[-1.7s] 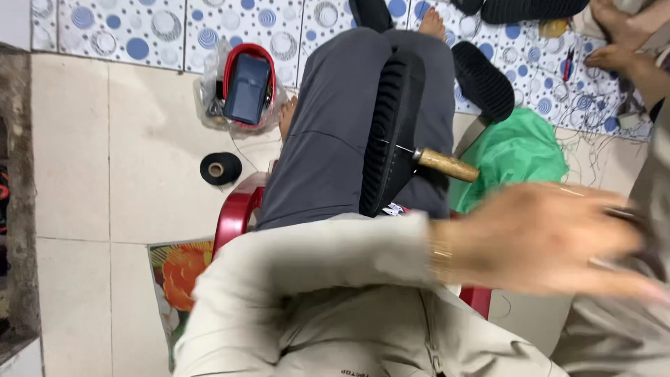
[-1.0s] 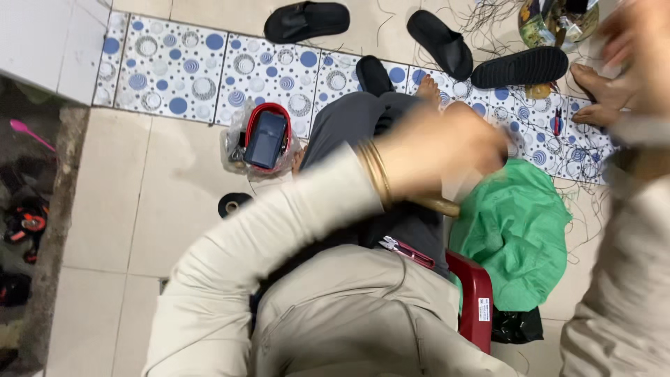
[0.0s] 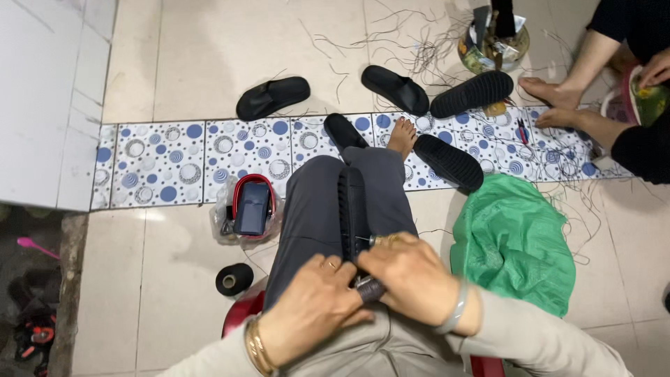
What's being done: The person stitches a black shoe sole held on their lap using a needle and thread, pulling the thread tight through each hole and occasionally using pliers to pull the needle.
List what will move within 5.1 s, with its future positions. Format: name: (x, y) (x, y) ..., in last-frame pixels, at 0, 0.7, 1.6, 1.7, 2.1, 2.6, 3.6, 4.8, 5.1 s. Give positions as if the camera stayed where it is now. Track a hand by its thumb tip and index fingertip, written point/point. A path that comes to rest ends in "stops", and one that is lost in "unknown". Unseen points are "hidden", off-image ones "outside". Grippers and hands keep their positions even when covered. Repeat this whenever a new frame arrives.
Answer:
black rubber sandal: (354, 218) (354, 218) (358, 214) (358, 215) (365, 222) (369, 224) (364, 219) stops
wooden-handled awl: (377, 241) (388, 246) (451, 280) (456, 283) (402, 245) (407, 250) (417, 260) (406, 252) (401, 248)
black stitching thread: hidden hidden (285, 249) (285, 250) (370, 244) hidden hidden hidden hidden
left hand: (373, 317)/(364, 286) (326, 253)/(312, 257) (355, 255)/(342, 217) (342, 247)/(343, 224) (376, 265)/(345, 253) (370, 274)/(346, 248) (311, 151)/(315, 160) (361, 276)/(347, 204) (363, 275)/(349, 202)
right hand: (373, 280)/(372, 274) (370, 251)/(378, 233) (435, 258)/(427, 249) (430, 280)/(428, 279) (391, 241)/(384, 241) (392, 278)/(387, 268) (391, 245)/(407, 257) (387, 255)/(369, 236) (382, 250)/(369, 215)

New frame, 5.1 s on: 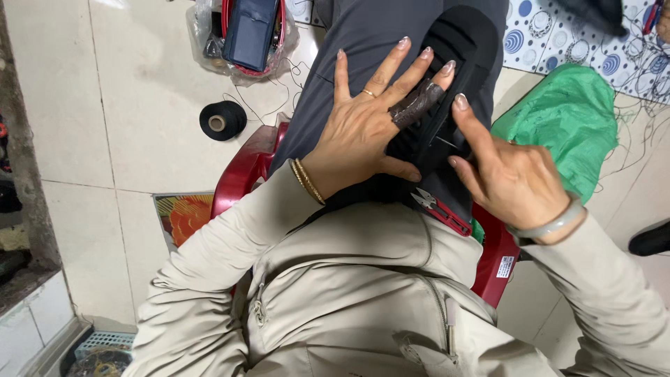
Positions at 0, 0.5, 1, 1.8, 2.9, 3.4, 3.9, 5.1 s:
black rubber sandal: (448, 99) (444, 108) (444, 111) (445, 109) (444, 109) (455, 100) (455, 100) (457, 111)
wooden-handled awl: (471, 155) (472, 156) (469, 161) (498, 153) (505, 180) (557, 188) (482, 170) (488, 163)
black stitching thread: hidden (408, 125) (420, 136) (450, 145) (317, 134) hidden hidden hidden
left hand: (416, 183)/(449, 75) (389, 143)/(393, 116) (401, 153)/(420, 105) (412, 190)/(417, 129) (403, 190)/(403, 125) (447, 142)/(469, 130) outside (420, 195)/(457, 80)
right hand: (457, 160)/(462, 103) (451, 157)/(469, 112) (450, 160)/(465, 116) (463, 156)/(474, 149) (470, 190)/(477, 189) (524, 174)/(532, 140) (456, 150)/(465, 170) (482, 175)/(465, 141)

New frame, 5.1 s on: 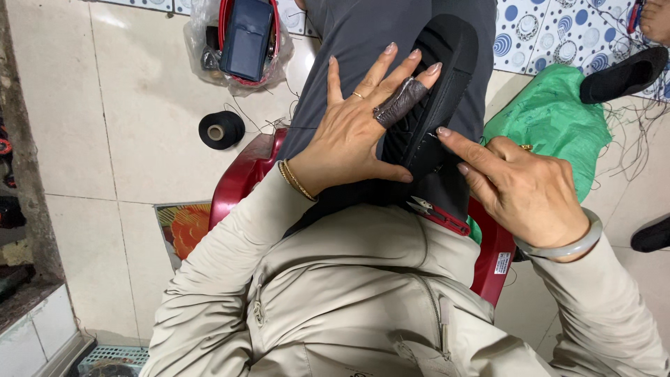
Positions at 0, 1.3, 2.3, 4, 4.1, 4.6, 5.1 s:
wooden-handled awl: (471, 153) (457, 143) (573, 180) (503, 143) (541, 144) (487, 148) (478, 145)
black stitching thread: hidden (403, 121) (479, 145) (454, 138) (473, 140) hidden hidden
left hand: (409, 188)/(434, 73) (397, 160)/(415, 86) (411, 167)/(425, 97) unknown
right hand: (466, 165)/(448, 132) (444, 152)/(464, 106) (555, 179)/(542, 153) (475, 138)/(485, 141) (517, 142)/(525, 122) (467, 157)/(454, 123) (480, 155)/(453, 122)

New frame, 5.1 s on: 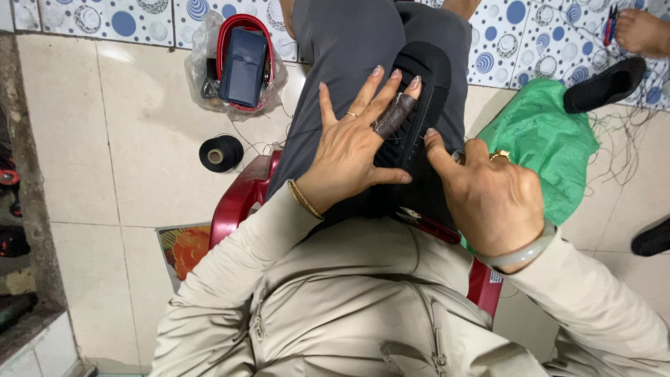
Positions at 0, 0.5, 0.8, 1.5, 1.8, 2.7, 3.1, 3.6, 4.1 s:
wooden-handled awl: (459, 157) (452, 149) (443, 145) (440, 152) (463, 162) (474, 157) (445, 168) (509, 174) (469, 157)
black stitching thread: hidden hidden hidden hidden (309, 160) (327, 142) (317, 155) (381, 144) (449, 132)
left hand: (409, 184)/(417, 88) (400, 185)/(410, 89) (402, 186)/(412, 90) (399, 148)/(396, 145) (412, 168)/(409, 109) (391, 196)/(393, 137) (388, 201)/(391, 156) (423, 118)/(417, 109) (334, 7)/outside
right hand: (462, 166)/(434, 136) (439, 154)/(439, 115) (425, 153)/(445, 111) (430, 159)/(423, 116) (468, 167)/(442, 123) (447, 157)/(444, 143) (422, 171)/(427, 166) (492, 168)/(487, 137) (440, 145)/(459, 164)

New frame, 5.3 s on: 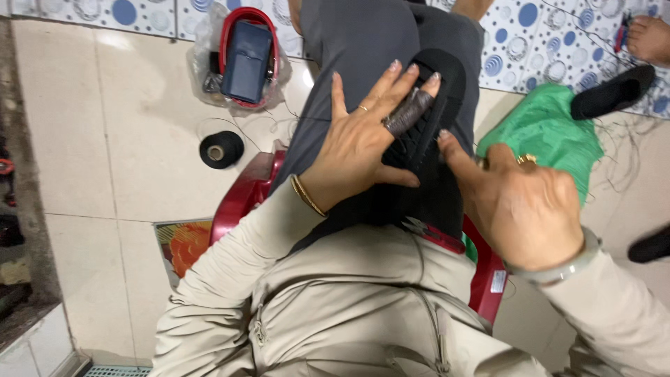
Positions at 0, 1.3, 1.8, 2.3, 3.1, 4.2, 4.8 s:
black rubber sandal: (431, 128) (426, 131) (434, 137) (432, 140) (423, 137) (419, 135) (424, 131)
wooden-handled awl: (478, 163) (463, 154) (466, 159) (509, 213) (461, 168) (485, 164) (484, 160)
black stitching thread: hidden hidden (416, 145) (458, 186) (316, 159) (462, 121) hidden
left hand: (416, 187)/(434, 83) (416, 198)/(420, 182) (435, 168)/(417, 121) (418, 154)/(431, 121) (404, 212)/(407, 140) unknown
right hand: (479, 167)/(449, 137) (445, 157)/(442, 113) (455, 162)/(446, 116) (497, 212)/(503, 226) (438, 170)/(445, 165) (455, 154)/(478, 158) (467, 167)/(456, 135)

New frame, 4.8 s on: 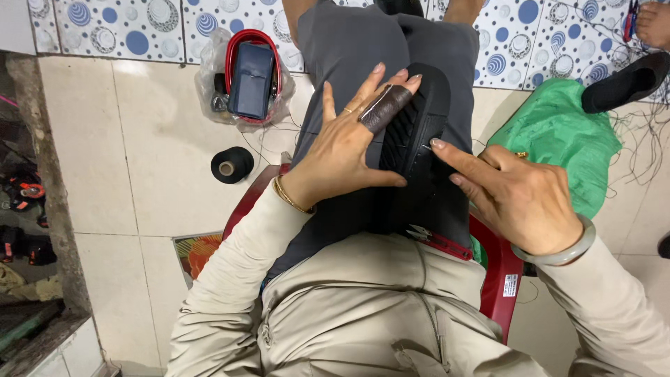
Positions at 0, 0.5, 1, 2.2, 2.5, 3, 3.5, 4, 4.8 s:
wooden-handled awl: (473, 168) (472, 163) (459, 148) (453, 156) (462, 158) (478, 161) (446, 172) (442, 175) (478, 174)
black stitching thread: hidden hidden hidden (402, 146) (490, 164) (444, 142) (319, 149) (325, 150) (454, 143)
left hand: (406, 187)/(415, 83) (413, 185)/(420, 83) (412, 180)/(421, 81) (397, 161)/(401, 107) (420, 169)/(427, 105) (405, 210)/(403, 159) (406, 208)/(401, 150) (406, 208)/(402, 148) outside/(431, 10)
right hand: (458, 174)/(443, 145) (467, 169)/(438, 141) (447, 148)/(446, 111) (440, 156)/(438, 115) (532, 192)/(501, 155) (447, 166)/(456, 151) (428, 170)/(435, 169) (433, 171)/(437, 173) (443, 167)/(465, 180)

